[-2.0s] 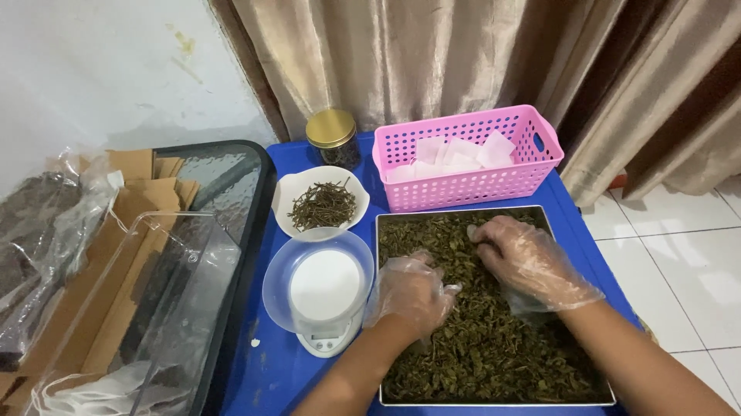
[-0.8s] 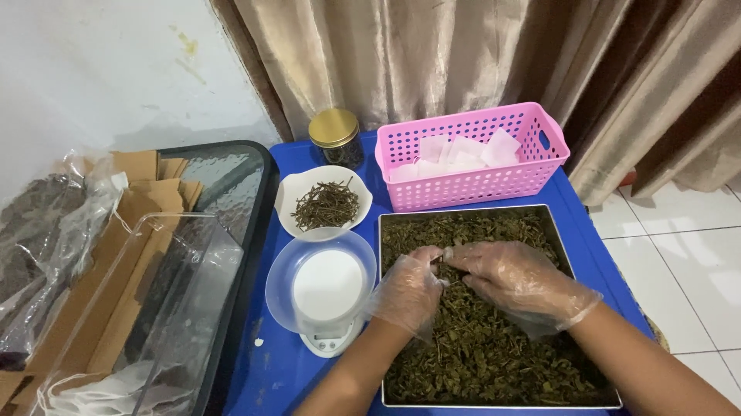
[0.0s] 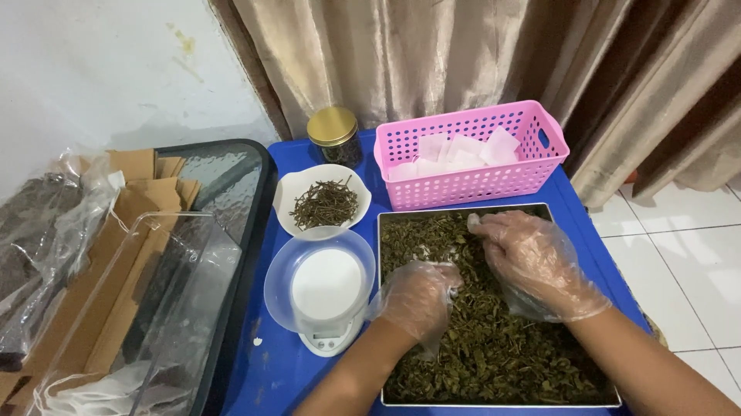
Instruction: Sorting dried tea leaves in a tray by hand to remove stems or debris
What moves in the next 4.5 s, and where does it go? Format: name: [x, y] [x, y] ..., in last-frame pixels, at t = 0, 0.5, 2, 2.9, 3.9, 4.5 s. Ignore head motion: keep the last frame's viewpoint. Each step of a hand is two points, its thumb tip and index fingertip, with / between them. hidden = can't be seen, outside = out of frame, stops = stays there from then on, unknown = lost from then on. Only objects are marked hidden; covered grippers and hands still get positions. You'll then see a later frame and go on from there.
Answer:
left hand: [459, 315]/[454, 290] [463, 332]/[446, 280] [465, 298]/[454, 282] [474, 337]/[479, 298] [464, 280]/[458, 251] [452, 276]/[450, 264]
right hand: [492, 242]/[477, 237] [465, 340]/[450, 311] [473, 265]/[478, 258] [485, 250]/[473, 241] [469, 262]/[455, 258] [478, 256]/[455, 245]

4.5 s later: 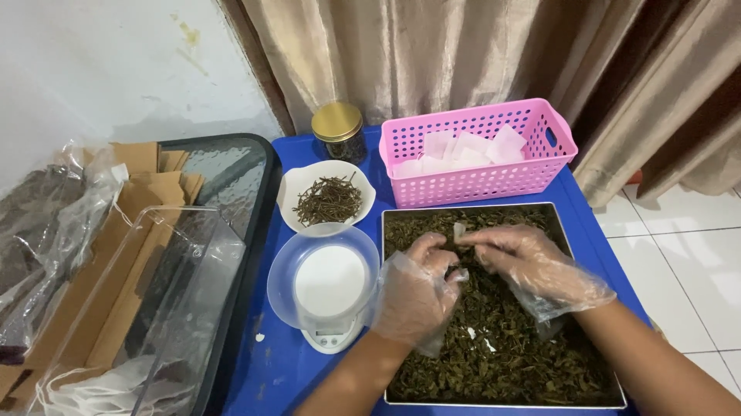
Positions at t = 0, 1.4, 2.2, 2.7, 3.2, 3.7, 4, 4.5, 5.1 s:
left hand: [458, 274]/[456, 262] [468, 361]/[474, 326] [442, 271]/[453, 260] [444, 278]/[455, 277] [446, 334]/[452, 253] [439, 282]/[447, 244] [444, 264]/[448, 243] [433, 261]/[445, 247] [435, 258]/[449, 246]
right hand: [485, 255]/[461, 243] [313, 174]/[305, 157] [444, 385]/[423, 316] [478, 261]/[465, 229] [502, 272]/[493, 252] [473, 308]/[460, 295] [471, 290]/[475, 285] [467, 302]/[441, 289] [434, 321]/[438, 308]

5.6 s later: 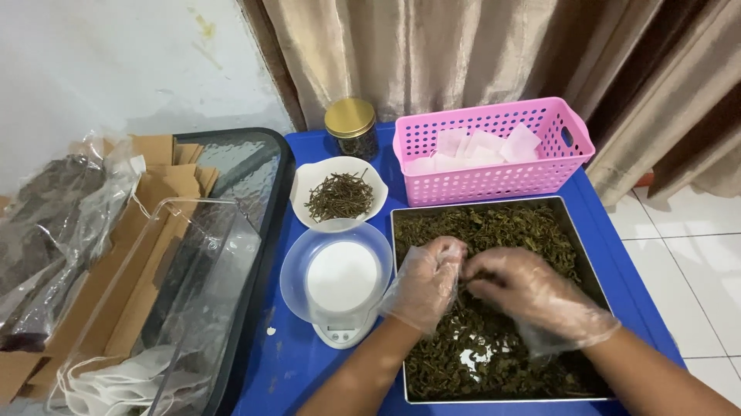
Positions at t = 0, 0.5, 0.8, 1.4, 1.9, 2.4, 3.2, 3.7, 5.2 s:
leafy dried tea stem: [467, 275] [478, 262] [483, 262] [478, 268] [480, 260] [482, 262] [451, 234] [339, 175] hidden
left hand: [456, 257]/[464, 250] [473, 269]/[471, 256] [475, 265]/[468, 256] [462, 269]/[470, 255] [481, 269]/[471, 260] [484, 276]/[474, 268] [453, 366]/[477, 290] [453, 323]/[477, 283] [440, 359]/[452, 323]
right hand: [468, 289]/[461, 283] [485, 264]/[475, 255] [488, 256]/[473, 252] [487, 264]/[481, 258] [495, 260]/[485, 251] [483, 271]/[473, 260] [467, 236]/[453, 226] [328, 156]/[329, 140] [320, 197]/[322, 193]

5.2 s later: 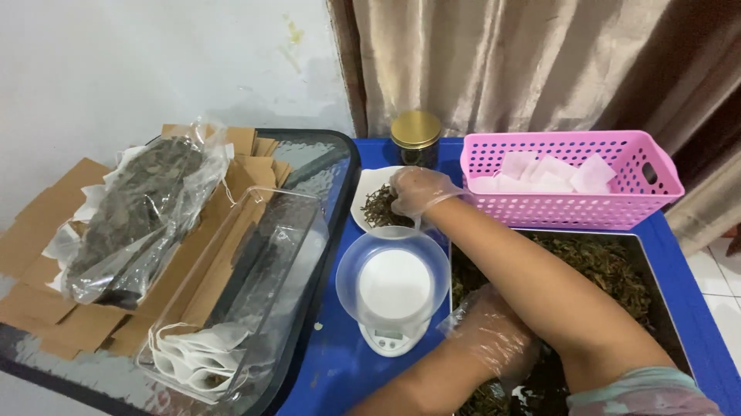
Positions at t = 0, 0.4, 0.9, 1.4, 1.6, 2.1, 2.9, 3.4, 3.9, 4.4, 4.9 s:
left hand: [511, 387]/[521, 353] [535, 354]/[529, 334] [518, 359]/[531, 319] [513, 278]/[529, 281] [511, 276]/[528, 280] [511, 271]/[524, 282] [538, 330]/[537, 296] [519, 364]/[531, 326] [536, 351]/[534, 325] [523, 352]/[529, 320] [567, 318]/[562, 293]
right hand: [398, 204]/[398, 200] [414, 187]/[408, 193] [583, 303]/[563, 254] outside/[472, 393] [521, 401]/[496, 377] [579, 316]/[550, 286] [576, 277]/[560, 253] [575, 263]/[603, 261] [588, 269]/[576, 271] [579, 260]/[569, 242] [601, 268]/[579, 276]

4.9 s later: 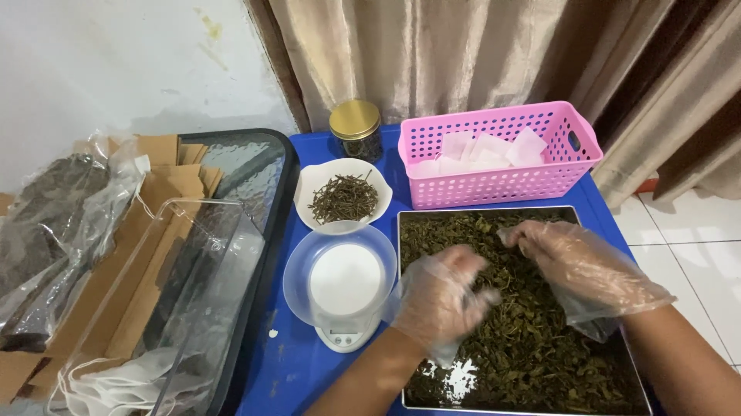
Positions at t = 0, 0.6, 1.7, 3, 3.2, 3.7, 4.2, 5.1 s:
small bunch of dried tea stems: hidden hidden hidden [511, 260] [512, 259] [522, 242] [496, 275] [513, 253]
left hand: [493, 290]/[491, 266] [476, 254]/[455, 241] [468, 321]/[462, 331] [461, 283]/[475, 274] [468, 272]/[466, 266] [471, 277]/[476, 275] [471, 282]/[463, 276] [463, 289]/[457, 287]
right hand: [527, 237]/[510, 246] [514, 314]/[500, 264] [505, 261]/[505, 272] [518, 257]/[503, 263] [515, 257]/[505, 261] [525, 251]/[508, 244] [506, 283]/[489, 279] [509, 247]/[516, 266]

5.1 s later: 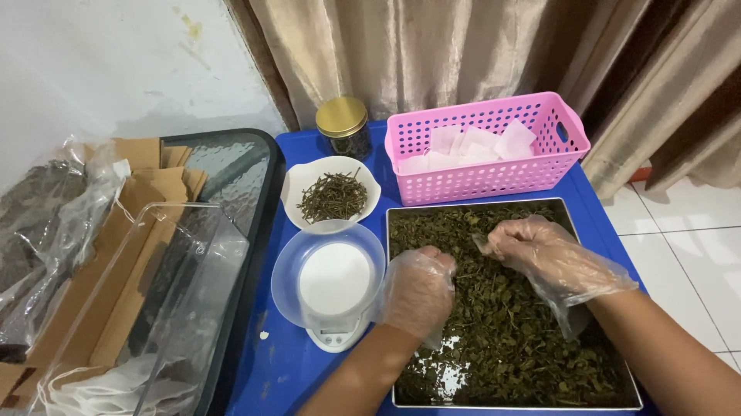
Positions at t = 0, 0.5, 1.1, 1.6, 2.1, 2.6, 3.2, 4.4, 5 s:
small bunch of dried tea stems: [498, 247] [508, 235] [495, 245] [489, 249] [485, 256] [473, 266] [470, 258] [498, 243] [472, 258]
left hand: [450, 285]/[443, 283] [446, 287]/[456, 265] [455, 283]/[448, 284] [460, 297]/[455, 297] [470, 285]/[468, 283] [468, 279]/[465, 265] [475, 279]/[467, 267] [445, 286]/[456, 282] [450, 262]/[455, 257]
right hand: [494, 241]/[501, 261] [501, 229]/[491, 234] [493, 243]/[487, 248] [490, 249]/[482, 250] [489, 255]/[480, 260] [474, 262]/[474, 274] [476, 254]/[480, 264] [494, 240]/[487, 240] [483, 253]/[472, 263]

